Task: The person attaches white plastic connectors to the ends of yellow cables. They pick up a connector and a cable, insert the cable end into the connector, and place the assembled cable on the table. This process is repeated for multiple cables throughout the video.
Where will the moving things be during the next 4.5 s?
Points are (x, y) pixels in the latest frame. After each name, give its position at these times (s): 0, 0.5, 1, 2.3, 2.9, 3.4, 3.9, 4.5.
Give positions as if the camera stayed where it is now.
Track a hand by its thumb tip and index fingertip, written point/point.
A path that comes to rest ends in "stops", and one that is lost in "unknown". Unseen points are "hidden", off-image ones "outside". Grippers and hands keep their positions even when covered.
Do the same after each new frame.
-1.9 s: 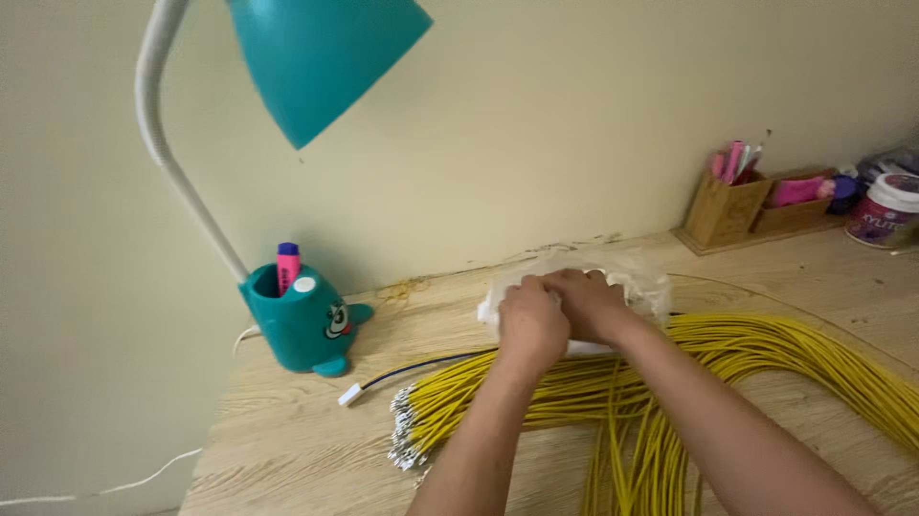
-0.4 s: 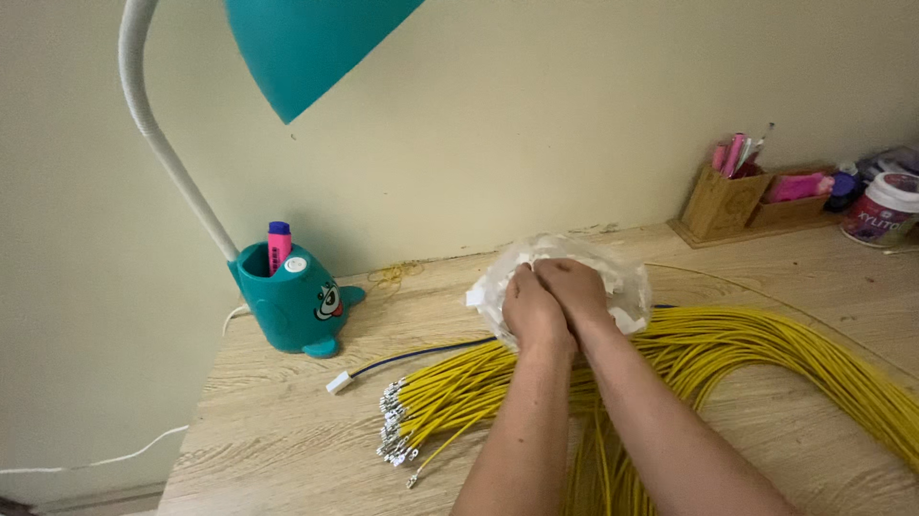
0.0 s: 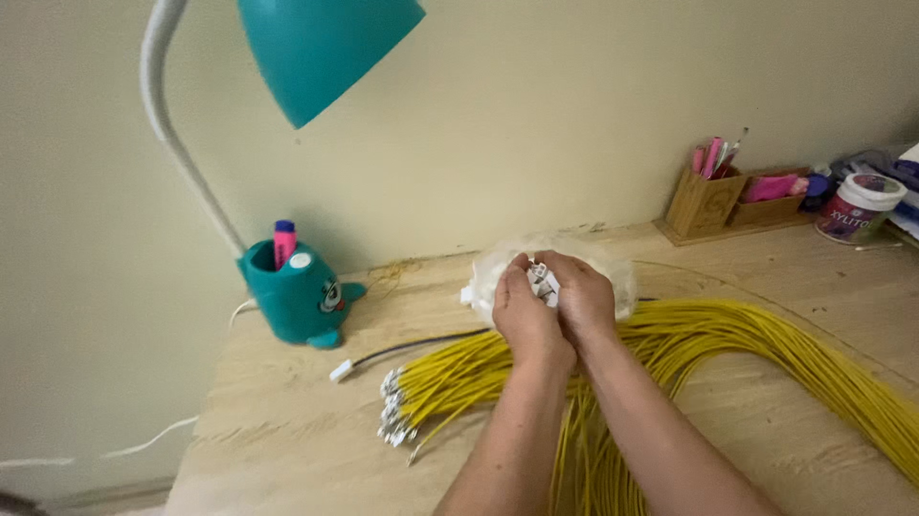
handful of white connectors: (543, 284) (441, 410) outside outside outside stops
white plastic connector: hidden hidden hidden hidden (444, 413) (456, 429) (457, 423) (444, 420)
yellow cable: hidden hidden hidden hidden (481, 401) (537, 395) (554, 341) (480, 413)
left hand: (533, 277)/(542, 280) (441, 389)/(456, 375) (365, 474)/(386, 448) (457, 470)/(430, 464) (445, 428)/(445, 420) (450, 447)/(451, 429) (452, 443)/(454, 423) (434, 434)/(440, 419)
right hand: (543, 255)/(537, 254) (438, 358)/(433, 359) (396, 464)/(385, 459) (508, 435)/(497, 419) (485, 402)/(483, 388) (550, 397)/(539, 389) (556, 338)/(554, 337) (489, 416)/(484, 409)

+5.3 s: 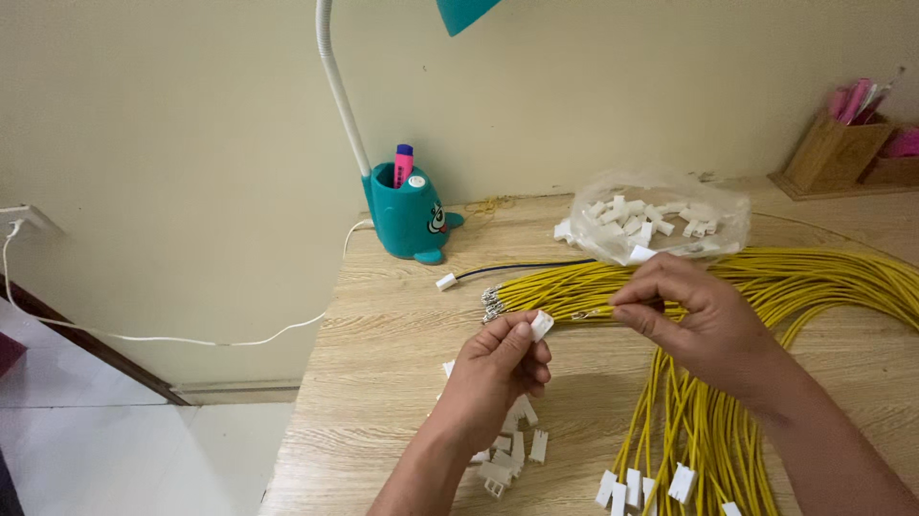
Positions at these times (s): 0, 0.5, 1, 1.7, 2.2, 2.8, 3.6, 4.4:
white plastic connector: (541, 324) (548, 340) (556, 341) (555, 341) (586, 397) (617, 457) stops
yellow cable: (607, 310) (589, 334) (589, 341) (574, 344) (611, 394) (627, 426) stops
white plastic connector: hidden hidden hidden hidden hidden hidden (513, 320) (534, 326)
yellow cable: hidden hidden hidden hidden hidden hidden (578, 315) (596, 330)
left hand: (528, 325)/(543, 322) (536, 332)/(545, 333) (546, 341)/(552, 336) (544, 340)/(546, 336) (526, 348)/(527, 321) (555, 474)/(541, 417) (520, 334)/(516, 306) (530, 324)/(529, 308)
right hand: (618, 313)/(614, 307) (601, 336)/(596, 333) (594, 342)/(593, 338) (575, 347)/(576, 345) (619, 389)/(617, 402) (579, 335)/(567, 330) (594, 323)/(589, 318) (610, 333)/(609, 334)

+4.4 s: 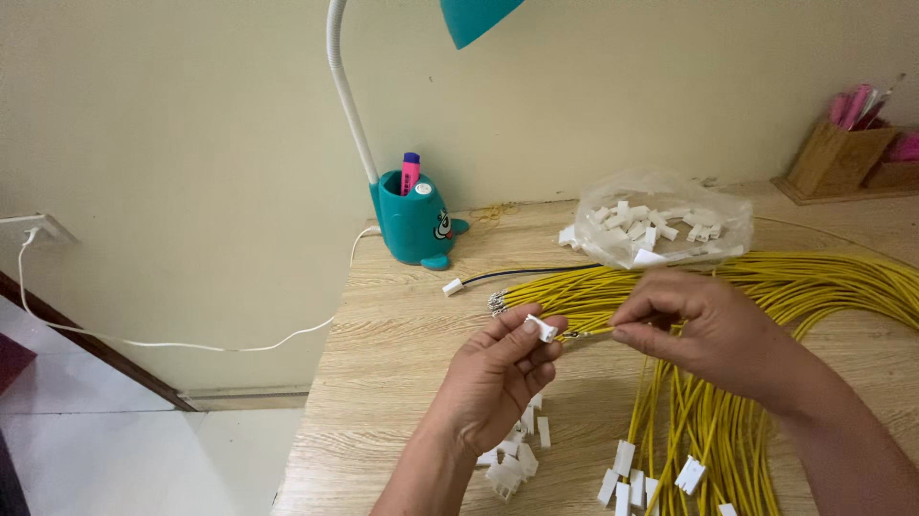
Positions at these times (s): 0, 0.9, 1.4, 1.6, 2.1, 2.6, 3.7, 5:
white plastic connector: (541, 328) (563, 334) (559, 331) (561, 332) (556, 329) (562, 330) (591, 444) (591, 444)
yellow cable: (602, 331) (586, 339) (577, 335) (580, 338) (575, 336) (579, 336) (619, 428) (619, 428)
left hand: (536, 327)/(536, 311) (549, 335)/(542, 327) (543, 332)/(533, 327) (545, 333)/(535, 327) (546, 332)/(532, 325) (552, 334)/(540, 327) (540, 413)/(536, 390) (543, 412)/(544, 381)
right hand: (615, 334)/(615, 336) (597, 342)/(601, 347) (588, 338)/(588, 338) (589, 336)/(591, 337) (587, 338)/(587, 337) (591, 338)/(591, 337) (574, 357)/(559, 342) (596, 306)/(587, 288)

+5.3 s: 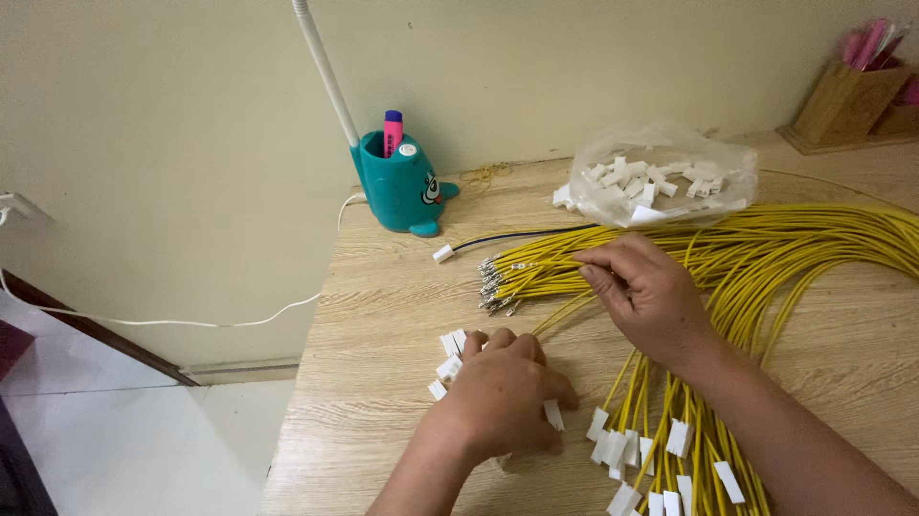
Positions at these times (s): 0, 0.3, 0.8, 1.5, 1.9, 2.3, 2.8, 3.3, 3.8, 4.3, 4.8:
white plastic connector: (553, 414) (536, 363) (513, 290) (520, 279) (521, 283) (529, 283) (534, 292) (537, 290) (544, 298) (544, 410) (544, 410)
yellow cable: (563, 261) (567, 255) (553, 288) (557, 285) (558, 283) (557, 285) (555, 294) (559, 291) (562, 302) (569, 379) (569, 379)
left hand: (559, 444)/(572, 409) (557, 367)/(559, 364) (503, 275)/(513, 265) (505, 280)/(515, 269) (509, 284)/(517, 270) (523, 286)/(523, 271) (529, 294)/(528, 282) (533, 291)/(529, 280) (538, 301)/(539, 285) (538, 379)/(521, 352) (526, 359)/(517, 352)
right hand: (586, 271)/(578, 256) (590, 271)/(578, 250) (576, 293)/(568, 286) (578, 289)/(567, 284) (581, 286)/(576, 285) (579, 292)/(576, 286) (569, 295)/(572, 295) (574, 294)/(574, 294) (570, 304)/(572, 308) (560, 322)/(537, 296) (562, 292)/(568, 286)

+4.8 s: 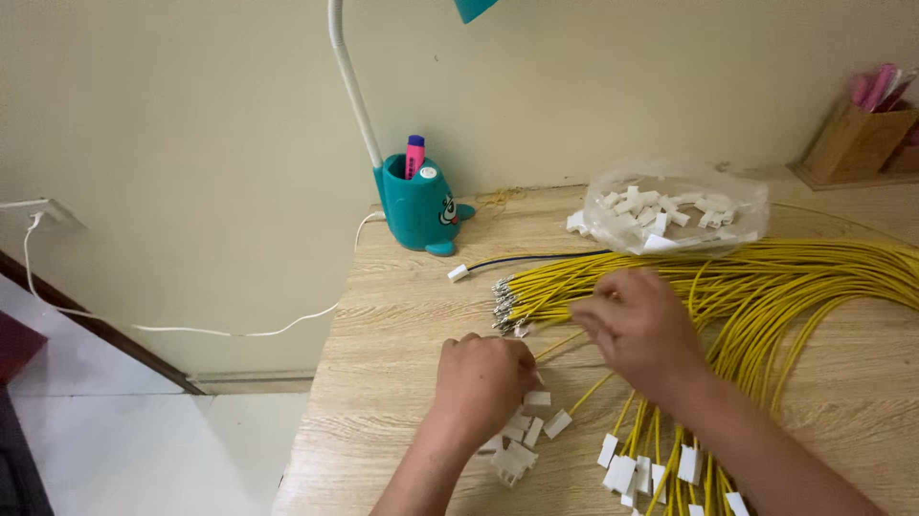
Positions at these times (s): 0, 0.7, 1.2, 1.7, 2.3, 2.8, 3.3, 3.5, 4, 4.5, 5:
yellow cable: (569, 302) (586, 286) (589, 301) (579, 316) (585, 302) (581, 306) (574, 312) (572, 322) (564, 327) (564, 327) (572, 322)
left hand: (537, 380)/(528, 373) (550, 417)/(550, 388) (537, 313)/(540, 308) (513, 295)/(510, 285) (516, 295)/(524, 307) (522, 295)/(525, 308) (524, 299)/(523, 310) (531, 302)/(532, 316) (535, 306)/(530, 320) (535, 305)/(530, 319) (545, 321)/(543, 310)
right hand: (575, 315)/(581, 310) (605, 297)/(595, 288) (604, 309)/(592, 297) (592, 319)/(585, 316) (597, 314)/(595, 310) (595, 314)/(593, 312) (591, 327)/(581, 317) (588, 331)/(578, 318) (573, 331)/(574, 326) (572, 330)/(575, 326) (585, 327)/(584, 322)

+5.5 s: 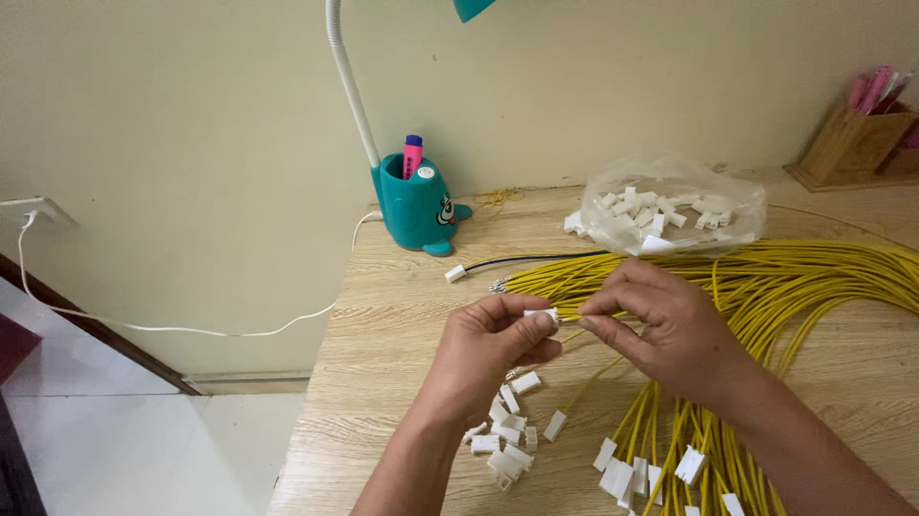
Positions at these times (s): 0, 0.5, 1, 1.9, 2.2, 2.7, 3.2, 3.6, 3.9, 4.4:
white plastic connector: (541, 315) (545, 315) (547, 321) (636, 494) stops
yellow cable: (573, 317) (569, 319) (572, 323) (639, 456) stops
yellow cable: hidden hidden hidden hidden hidden (544, 338) (576, 294) (604, 314) (622, 317) (630, 303)
left hand: (547, 318)/(547, 308) (552, 323)/(552, 309) (553, 326)/(553, 312) (526, 347)/(526, 337) (519, 389)/(532, 381) (494, 343)/(495, 341) (532, 393)/(532, 376) (554, 328)/(560, 319) (546, 304)/(573, 296) (548, 317)/(560, 306)
right hand: (586, 323)/(582, 315) (584, 325)/(579, 325) (583, 325)/(581, 322) (607, 383)/(630, 401) (577, 396)/(560, 379) (552, 349)/(554, 342) (594, 306)/(592, 299) (620, 309)/(614, 319) (633, 320)/(636, 326) (650, 302)/(640, 302)

